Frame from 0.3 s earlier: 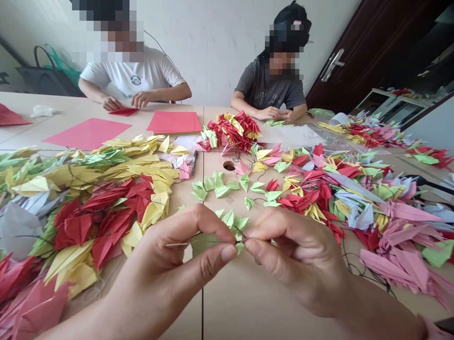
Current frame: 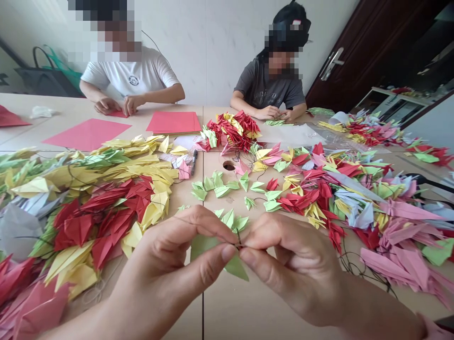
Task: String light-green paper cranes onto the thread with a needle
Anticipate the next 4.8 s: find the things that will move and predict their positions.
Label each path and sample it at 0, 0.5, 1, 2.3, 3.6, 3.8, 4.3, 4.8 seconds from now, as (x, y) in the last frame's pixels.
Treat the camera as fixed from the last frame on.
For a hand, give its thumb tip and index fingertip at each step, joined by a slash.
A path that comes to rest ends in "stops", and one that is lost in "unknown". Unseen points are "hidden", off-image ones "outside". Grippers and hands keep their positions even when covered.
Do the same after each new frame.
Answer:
thread strung with light-green paper cranes: (227, 259) (232, 262) (235, 262) (216, 268) (248, 274) (243, 276) (240, 276) (238, 272)
thin metal needle: hidden hidden hidden (204, 212) (252, 221) (250, 221) (264, 205) (278, 189)
left hand: (236, 243)/(242, 252) (232, 235)/(231, 245) (235, 239)/(223, 244) (218, 216)/(209, 238) (254, 255)/(254, 260) (248, 251)/(250, 263) (242, 251)/(243, 266) (236, 244)/(239, 254)
right hand: (243, 253)/(251, 266) (236, 260)/(249, 267) (245, 264)/(259, 274) (256, 288)/(260, 296) (244, 246)/(249, 247) (245, 243)/(246, 246) (270, 212)/(272, 224) (275, 205)/(280, 214)

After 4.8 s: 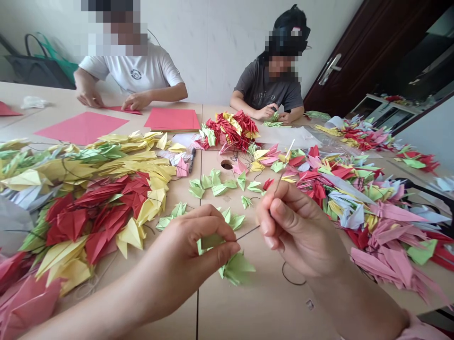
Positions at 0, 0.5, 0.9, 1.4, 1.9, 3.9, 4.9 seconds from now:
thread strung with light-green paper cranes: (236, 266) (225, 263) (229, 262) (228, 258) (229, 256) (228, 276) (226, 265)
thin metal needle: (277, 186) (254, 202) (239, 213) (223, 224) (222, 214) hidden hidden
single light-green paper crane: hidden (202, 193) (204, 190) (202, 190) (202, 189) (233, 239) (237, 222)
left hand: (233, 241)/(236, 250) (202, 201)/(208, 168) (199, 214)/(202, 165) (196, 212)/(207, 169) (192, 215)/(204, 171) (212, 246)/(231, 247) (227, 241)/(234, 232)
right hand: (273, 201)/(277, 210) (248, 244)/(240, 243) (241, 244)/(227, 239) (244, 239)/(228, 236) (250, 233)/(235, 234) (246, 265)/(243, 264) (242, 253)/(251, 258)

